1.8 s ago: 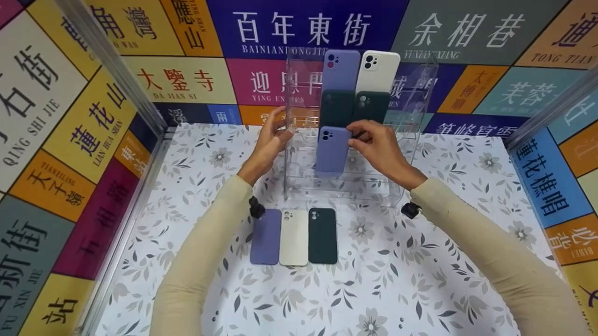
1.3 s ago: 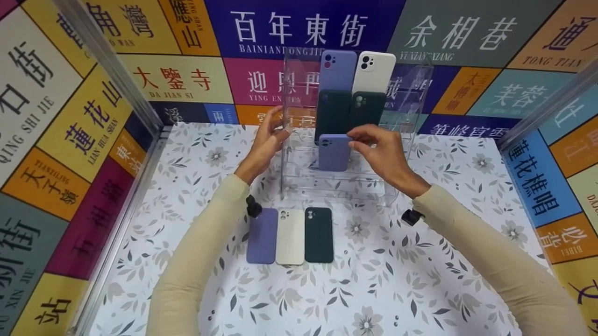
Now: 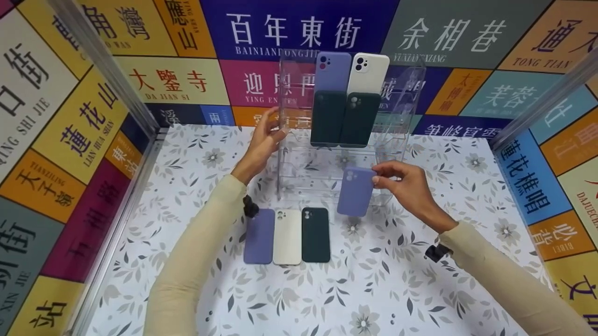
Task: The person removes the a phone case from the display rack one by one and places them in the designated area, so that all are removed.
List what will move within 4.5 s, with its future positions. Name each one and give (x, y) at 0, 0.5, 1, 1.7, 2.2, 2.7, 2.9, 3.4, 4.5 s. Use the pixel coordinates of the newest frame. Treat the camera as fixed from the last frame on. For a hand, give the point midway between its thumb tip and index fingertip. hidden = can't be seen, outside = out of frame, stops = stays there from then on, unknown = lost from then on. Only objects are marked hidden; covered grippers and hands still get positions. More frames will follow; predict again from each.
purple phone case: (356, 191) (360, 211) (356, 226) (349, 234) (344, 236) (341, 236) (338, 236) stops
right hand: (377, 170) (380, 188) (375, 200) (365, 205) (359, 208) (355, 208) (352, 208) (351, 206) (385, 151)

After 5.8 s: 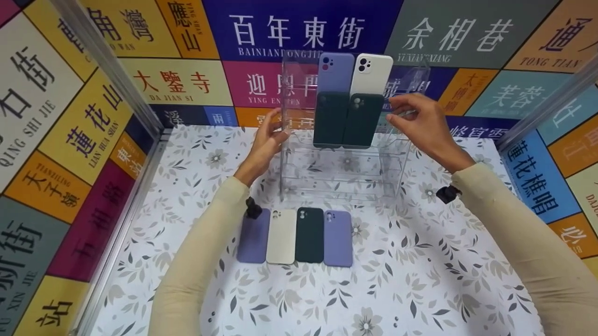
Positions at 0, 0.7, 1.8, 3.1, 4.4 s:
dark green phone case: (363, 119) (363, 120) (372, 118) (382, 175) (379, 212)
right hand: (393, 105) (384, 99) (397, 99) (407, 155) (400, 191)

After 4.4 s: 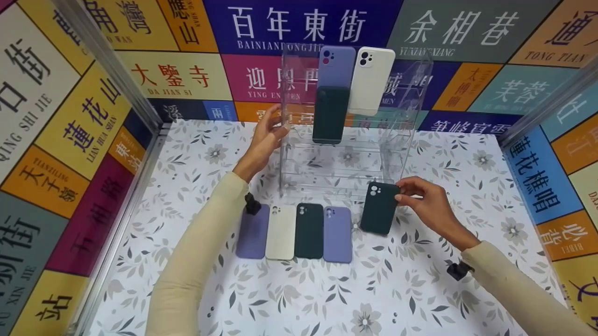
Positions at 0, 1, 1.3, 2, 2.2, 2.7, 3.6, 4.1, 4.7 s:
dark green phone case: (379, 208) (370, 228) (368, 232) (366, 234) (365, 235) stops
right hand: (401, 187) (388, 202) (385, 205) (380, 207) (379, 207) (377, 207) (383, 194) (395, 171) (393, 146)

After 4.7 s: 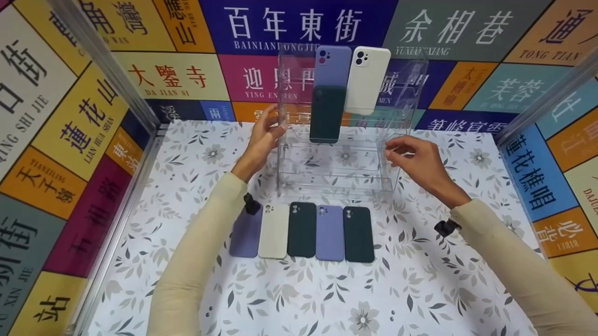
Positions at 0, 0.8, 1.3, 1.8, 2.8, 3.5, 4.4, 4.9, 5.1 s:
dark green phone case: (327, 113) (327, 113) (327, 113) (327, 113) (326, 114) (335, 113) (357, 146) (365, 158) (369, 164)
right hand: (390, 145) (385, 125) (374, 112) (360, 101) (346, 93) (357, 95) (380, 127) (388, 140) (391, 145)

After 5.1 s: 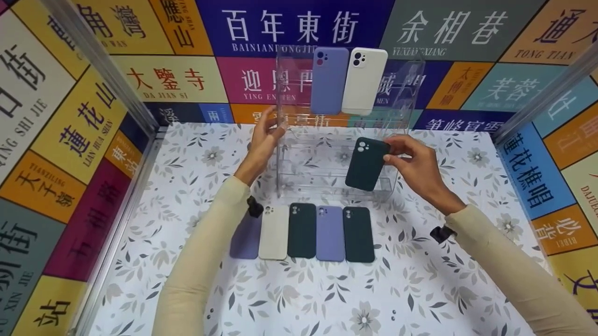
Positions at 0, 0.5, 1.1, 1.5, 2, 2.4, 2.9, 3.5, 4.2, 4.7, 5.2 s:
dark green phone case: (367, 164) (377, 177) (383, 192) (389, 203) (391, 217) (391, 225) (388, 229) (386, 234) stops
right hand: (389, 145) (400, 159) (408, 174) (412, 183) (413, 195) (412, 200) (407, 204) (400, 208) (401, 208) (410, 191) (417, 174)

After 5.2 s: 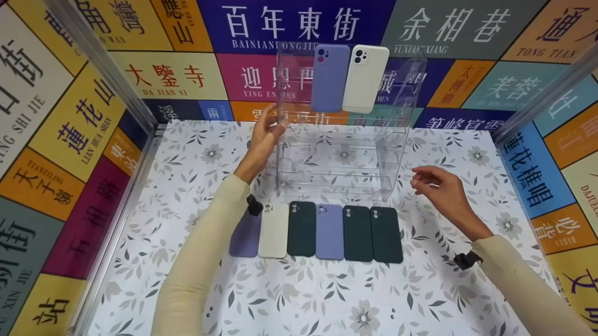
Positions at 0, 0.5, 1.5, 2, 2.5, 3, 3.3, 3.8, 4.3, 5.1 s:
white phone case: (365, 79) (365, 79) (365, 79) (365, 79) (365, 79) (365, 79) (365, 79) (365, 79) (366, 79) (375, 72)
right hand: (417, 172) (421, 137) (412, 92) (403, 75) (399, 57) (399, 49) (395, 47) (390, 49) (388, 52) (401, 43)

